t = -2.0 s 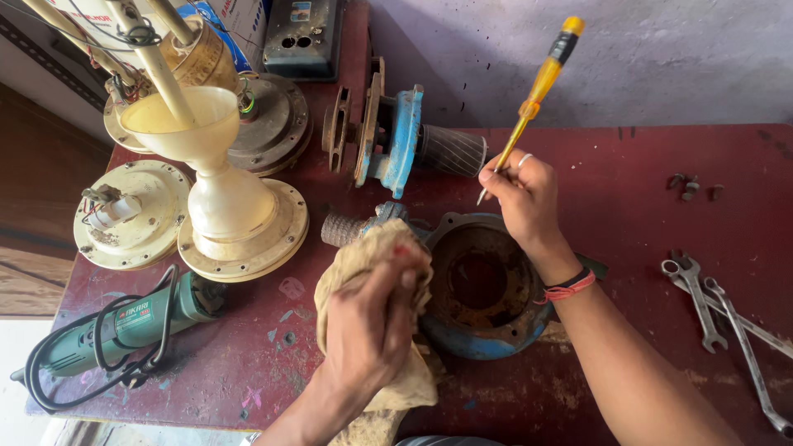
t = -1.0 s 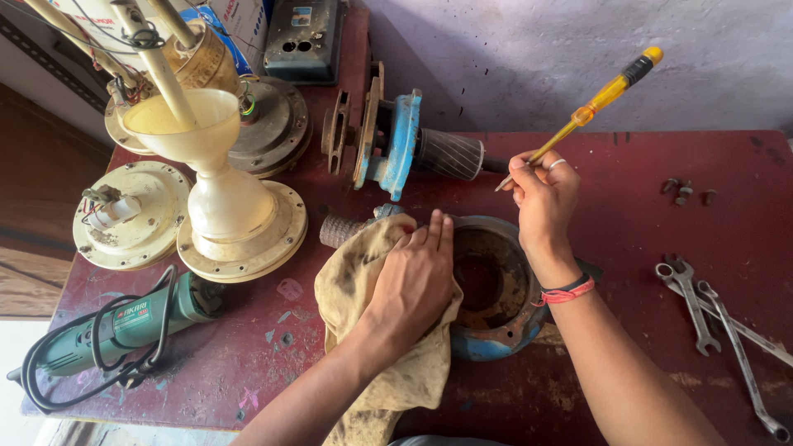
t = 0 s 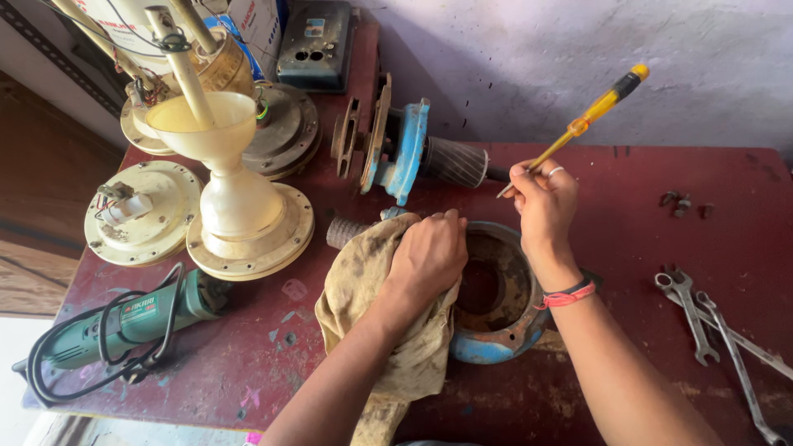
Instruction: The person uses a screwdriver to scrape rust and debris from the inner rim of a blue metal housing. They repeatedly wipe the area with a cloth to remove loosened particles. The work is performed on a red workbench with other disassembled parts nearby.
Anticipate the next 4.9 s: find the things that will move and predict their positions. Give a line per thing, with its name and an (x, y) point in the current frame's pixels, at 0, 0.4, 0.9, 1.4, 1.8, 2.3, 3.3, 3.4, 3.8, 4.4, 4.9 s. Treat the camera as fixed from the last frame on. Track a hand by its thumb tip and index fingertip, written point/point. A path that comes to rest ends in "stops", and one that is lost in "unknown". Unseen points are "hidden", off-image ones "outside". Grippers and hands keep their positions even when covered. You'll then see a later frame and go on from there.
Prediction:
yellow-handled screwdriver: (577, 128) (595, 128) (598, 135) (556, 135) (501, 168) (493, 181) (471, 190) (489, 178) (466, 191) stops
stained beige cloth: (384, 316) (379, 322) (373, 355) (331, 365) (326, 335) stops
left hand: (468, 222)/(457, 228) (444, 250)/(439, 219) (420, 314)/(425, 278) (301, 278)/(296, 269) (428, 203)/(427, 189) (400, 193)/(412, 182) (388, 177)/(408, 179) unknown
right hand: (517, 166)/(516, 171) (529, 163)/(528, 167) (531, 163)/(530, 168) (487, 185)/(490, 184) (452, 226)/(456, 220) (444, 230)/(452, 217) (428, 245)/(435, 234) (440, 233)/(450, 226) (429, 247)/(436, 237) stops

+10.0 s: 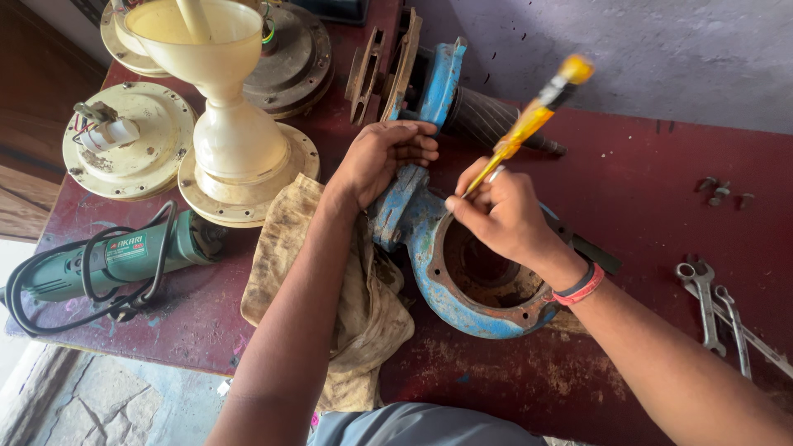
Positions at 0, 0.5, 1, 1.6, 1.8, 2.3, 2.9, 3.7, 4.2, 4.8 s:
yellow-handled screwdriver: (507, 146) (531, 174) (571, 129) (581, 137) (571, 147) (553, 145) (625, 129) (613, 125) (607, 122) (608, 119)
stained beige cloth: (331, 294) (331, 294) (331, 294) (340, 310) (344, 307) (372, 288) (369, 280) (363, 287) stops
left hand: (409, 125)/(431, 131) (408, 124)/(429, 130) (417, 131)/(433, 130) (322, 245)/(311, 233) (317, 238)/(314, 230) (454, 223)/(458, 210) (477, 237)/(450, 191) (432, 238)/(440, 207) (500, 237)/(471, 169) (494, 241)/(456, 180)
right hand: (449, 202)/(461, 197) (450, 201)/(463, 193) (488, 161)/(482, 175) (492, 173)/(490, 178) (485, 182)/(484, 183) (476, 198)/(477, 201) (529, 145)/(526, 160) (523, 144)/(519, 158) stops

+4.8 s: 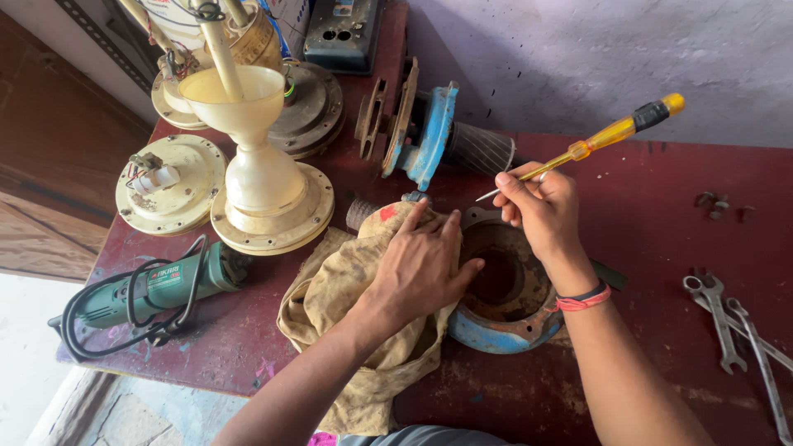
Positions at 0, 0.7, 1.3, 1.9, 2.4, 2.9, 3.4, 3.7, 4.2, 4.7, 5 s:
yellow-handled screwdriver: (579, 150) (579, 148) (584, 146) (577, 141) (575, 173) (557, 182) (529, 175) (507, 180) (492, 172) (497, 173) (498, 175)
left hand: (482, 262)/(448, 208) (477, 265)/(445, 204) (453, 250)/(451, 228) (370, 164)/(371, 156) (455, 192)/(472, 176) (452, 196)/(473, 187) (450, 203)/(471, 184) (453, 193)/(472, 180) (450, 187)/(470, 177) (451, 179)/(469, 173) (450, 179)/(469, 172)
right hand: (503, 175)/(500, 185) (504, 172)/(500, 182) (508, 170)/(507, 179) (505, 166)/(503, 175) (489, 220)/(491, 218) (481, 243)/(482, 235) (471, 227)/(473, 222) (459, 241)/(464, 234) (453, 239)/(459, 222) stops

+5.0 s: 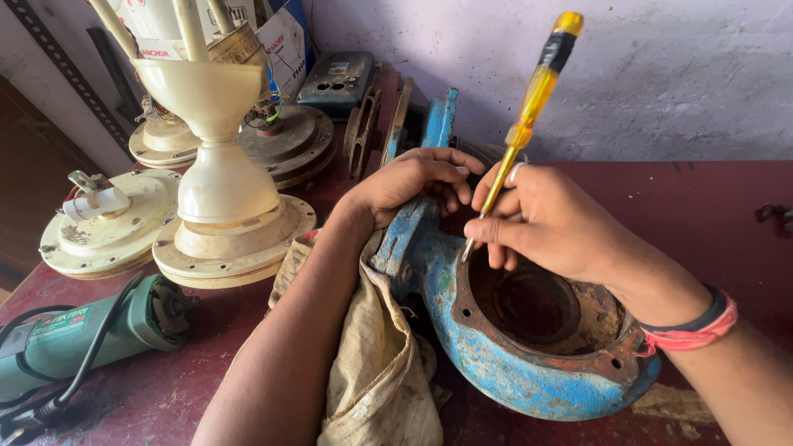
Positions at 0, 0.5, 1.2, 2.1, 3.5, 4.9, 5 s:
yellow-handled screwdriver: (519, 136) (512, 140) (537, 124) (515, 139) (508, 112) (503, 102) (507, 101)
right hand: (477, 225)/(479, 204) (472, 232)/(477, 212) (481, 217)/(489, 199) (474, 229)/(478, 214) (487, 205)/(483, 192) (471, 190)/(479, 181) (474, 188)/(482, 178)

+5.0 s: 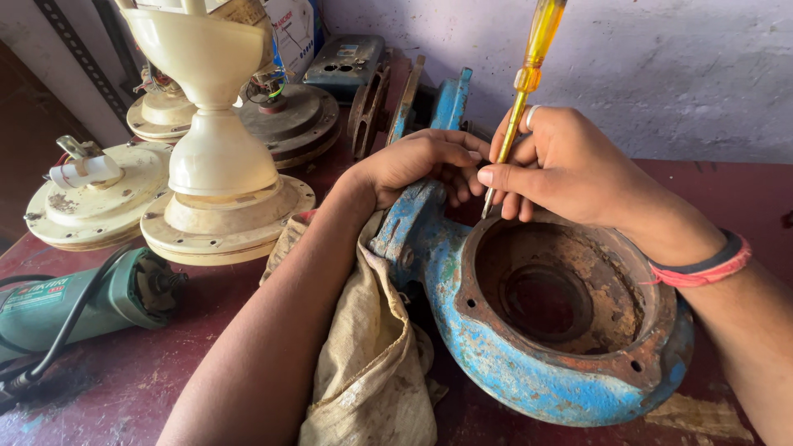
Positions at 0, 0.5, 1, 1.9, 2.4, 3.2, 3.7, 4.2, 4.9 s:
yellow-handled screwdriver: (527, 81) (523, 82) (523, 87) (515, 93) (508, 96) (511, 92) (508, 93) (502, 102) (493, 106)
right hand: (486, 176)/(495, 166) (482, 178)/(492, 168) (480, 181)/(490, 170) (476, 185)/(480, 178) (471, 193)/(480, 181) (471, 194)/(478, 177) (470, 195)/(477, 178) (468, 201)/(474, 183) (464, 212)/(468, 188)

